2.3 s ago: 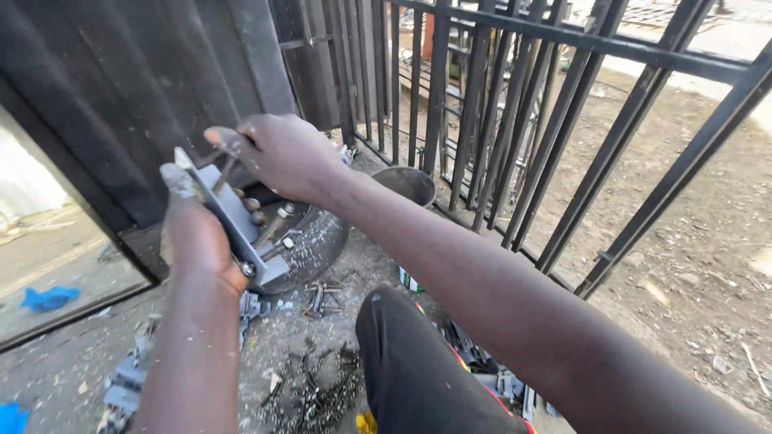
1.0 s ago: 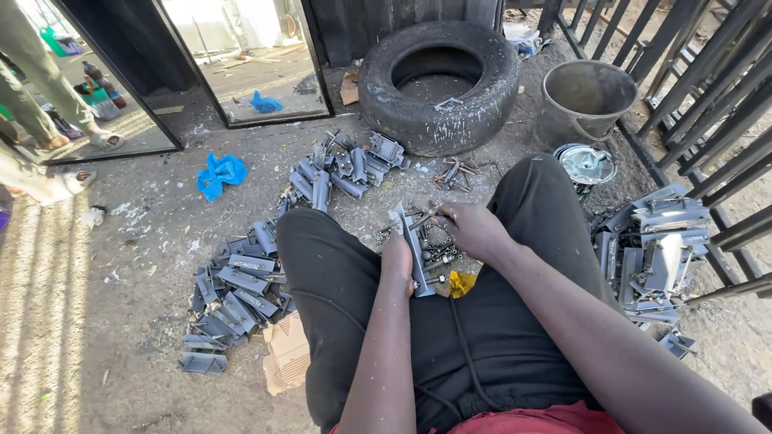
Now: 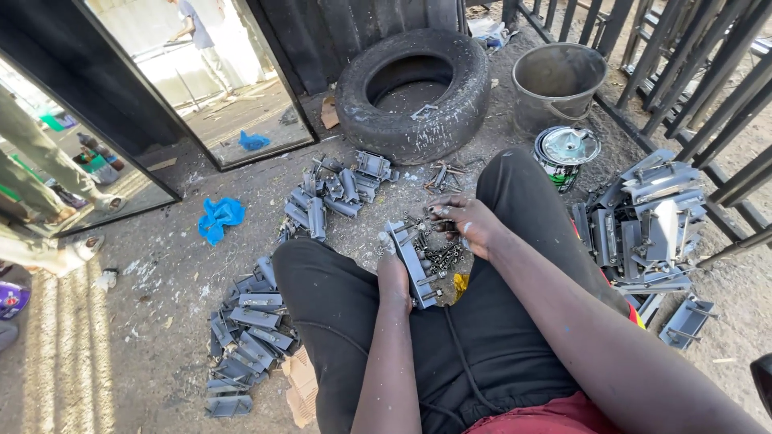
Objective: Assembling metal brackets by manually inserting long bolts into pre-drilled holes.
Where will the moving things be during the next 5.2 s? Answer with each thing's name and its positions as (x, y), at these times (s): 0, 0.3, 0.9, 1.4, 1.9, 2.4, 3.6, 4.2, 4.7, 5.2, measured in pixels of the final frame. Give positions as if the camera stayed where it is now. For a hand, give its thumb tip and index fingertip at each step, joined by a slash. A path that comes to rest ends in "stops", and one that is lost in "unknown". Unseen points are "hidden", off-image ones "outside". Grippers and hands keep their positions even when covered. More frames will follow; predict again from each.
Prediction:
left hand: (397, 243)/(404, 248) (393, 244)/(406, 249) (397, 232)/(411, 246) (398, 234)/(411, 245) (401, 233)/(415, 245) (404, 231)/(420, 248) (400, 238)/(416, 247) stops
right hand: (434, 208)/(432, 205) (425, 221)/(428, 217) (424, 223)/(430, 220) (426, 223)/(428, 219) (427, 216)/(433, 228) (430, 218)/(436, 231) (434, 215)/(442, 228) (432, 217)/(436, 228) (427, 220)/(438, 237) (427, 228)/(432, 247)

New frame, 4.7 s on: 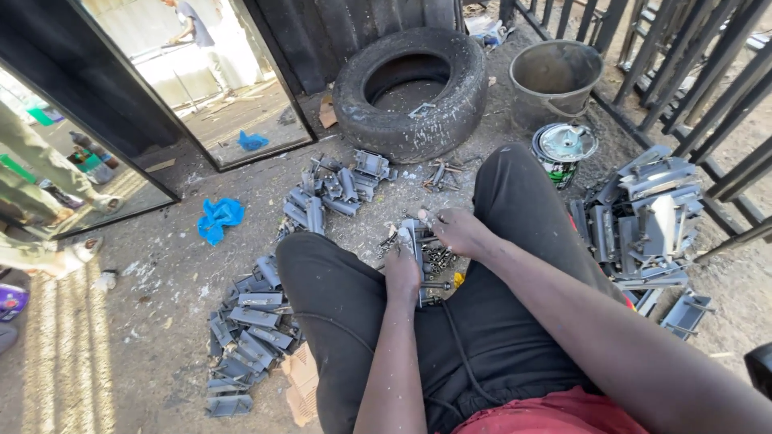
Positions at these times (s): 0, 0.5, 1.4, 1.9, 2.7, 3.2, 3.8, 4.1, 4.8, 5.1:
grey metal angle bracket with long bolts: (415, 259) (409, 260) (404, 257) (417, 257) (556, 108) (664, 172) (620, 131) hidden hidden hidden
left hand: (402, 241)/(416, 248) (400, 238)/(413, 245) (390, 243)/(398, 245) (405, 237)/(405, 238) (559, 107)/(567, 122) (671, 170)/(647, 185) (517, 93)/(514, 101) (365, 193)/(370, 193) (409, 266)/(401, 264) (404, 264)/(402, 259)
right hand: (426, 218)/(437, 235) (427, 226)/(431, 245) (435, 231)/(427, 227) (428, 236)/(432, 231) (565, 131)/(576, 133) (664, 199)/(672, 211) (509, 115)/(512, 118) (401, 163)/(402, 167) (414, 242)/(415, 246) (419, 240)/(419, 245)

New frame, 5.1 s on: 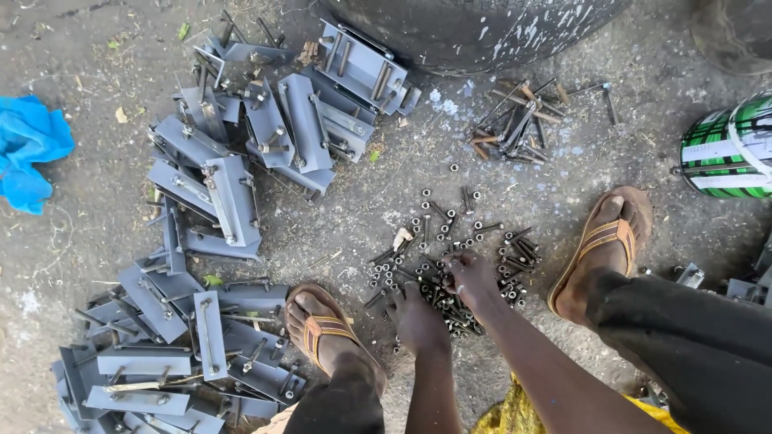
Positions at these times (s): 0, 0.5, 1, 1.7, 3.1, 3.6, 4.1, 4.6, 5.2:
grey metal angle bracket with long bolts: (305, 123) (305, 123) (305, 123) (305, 123) (334, 114) outside (388, 274) (400, 324) (415, 287)
handful of small steel nuts: (446, 268) (446, 269) (437, 277) (447, 216) (438, 188) outside hidden hidden hidden
left hand: (420, 309)/(414, 292) (413, 322)/(403, 308) (422, 310)/(414, 299) (399, 199)/(395, 194) (339, 96)/(303, 99) (401, 401)/(426, 283) (313, 177)/(354, 139) (307, 239)/(373, 219) (349, 218)/(395, 201)
right hand: (450, 262)/(444, 262) (448, 263)/(444, 254) (439, 262)/(432, 264) (452, 195)/(440, 202) (430, 192)/(442, 165) outside unknown

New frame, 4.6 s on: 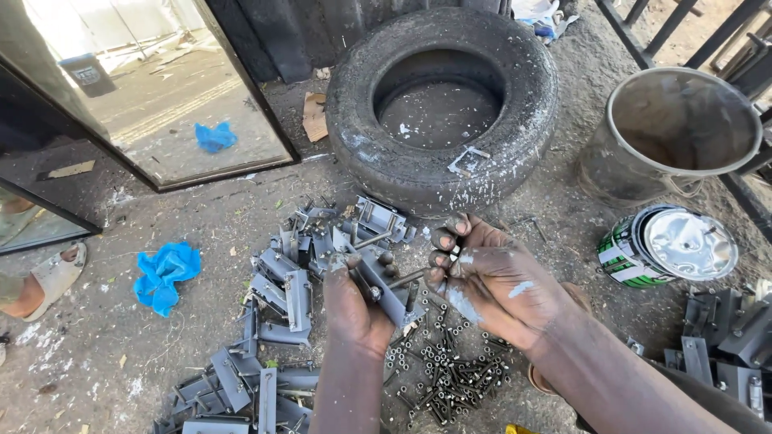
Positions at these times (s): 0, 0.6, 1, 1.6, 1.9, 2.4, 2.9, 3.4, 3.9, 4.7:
grey metal angle bracket with long bolts: (378, 283) (384, 278) (386, 282) (381, 282) (380, 281) (378, 264) (372, 265) (374, 268) (364, 267) (367, 268)
handful of small steel nuts: (454, 254) (462, 239) (449, 238) (453, 242) (453, 243) (450, 239) (450, 235) (449, 242) (416, 245) hidden
left hand: (352, 261)/(370, 254) (364, 259)/(378, 253) (363, 264)/(378, 254) (360, 260)/(376, 255) (352, 259)/(371, 257) (346, 239)/(372, 228) (350, 260)/(368, 240) (350, 260)/(372, 240) (335, 257)/(359, 240) (328, 262)/(363, 247)
right hand: (447, 271)/(461, 235) (453, 265)/(467, 222) (439, 257)/(446, 227) (436, 257)/(451, 226) (438, 260)/(452, 226) (445, 231)/(430, 222) (441, 240)/(436, 223) (441, 222)/(418, 226) (416, 252)/(400, 238) (416, 281)/(405, 264)

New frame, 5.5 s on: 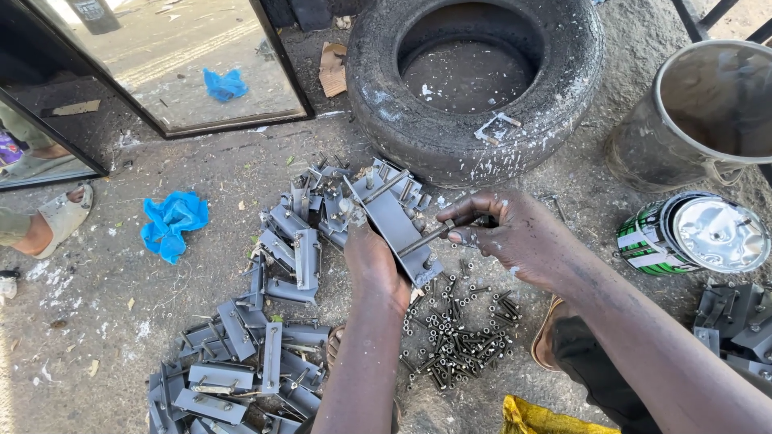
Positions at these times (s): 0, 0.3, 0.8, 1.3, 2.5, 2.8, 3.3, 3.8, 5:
left hand: (361, 217)/(379, 212) (359, 209)/(387, 200) (350, 213)/(387, 204) (360, 209)/(382, 205) (351, 229)/(382, 217) (352, 223)/(389, 211) (363, 218)/(393, 214) (359, 222)/(391, 212) (371, 201)/(409, 200)
right hand: (446, 242)/(436, 229) (449, 228)/(445, 236) (452, 224)/(446, 225) (466, 230)/(455, 234) (445, 250)/(425, 239) (440, 256)/(424, 251) (429, 255)/(445, 265) (437, 266)/(424, 237) (524, 197)/(506, 194)

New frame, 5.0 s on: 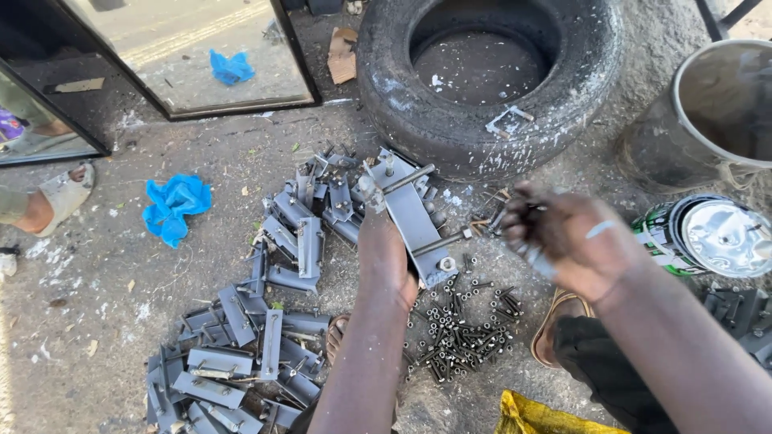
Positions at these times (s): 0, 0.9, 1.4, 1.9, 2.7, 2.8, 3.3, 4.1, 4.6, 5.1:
grey metal angle bracket with long bolts: (411, 221) (449, 228) (451, 227) (449, 228) (449, 227) (448, 227) (448, 227) (451, 228) (450, 231) (416, 225)
left hand: (382, 190)/(421, 191) (422, 192)/(461, 197) (415, 187)/(457, 199) (415, 188)/(453, 195) (423, 195)/(455, 202) (428, 195)/(452, 203) (410, 180)/(456, 195) (420, 185)/(467, 206) (414, 182)/(461, 209) (382, 216)/(417, 218)
right hand: (539, 192)/(521, 188) (494, 194)/(485, 175) (497, 185)/(495, 189) (500, 195)/(495, 192) (507, 174)/(504, 198) (496, 203)/(500, 182) (500, 193)/(502, 173) (510, 205)/(492, 193) (493, 195)/(495, 211) (465, 282)/(441, 259)

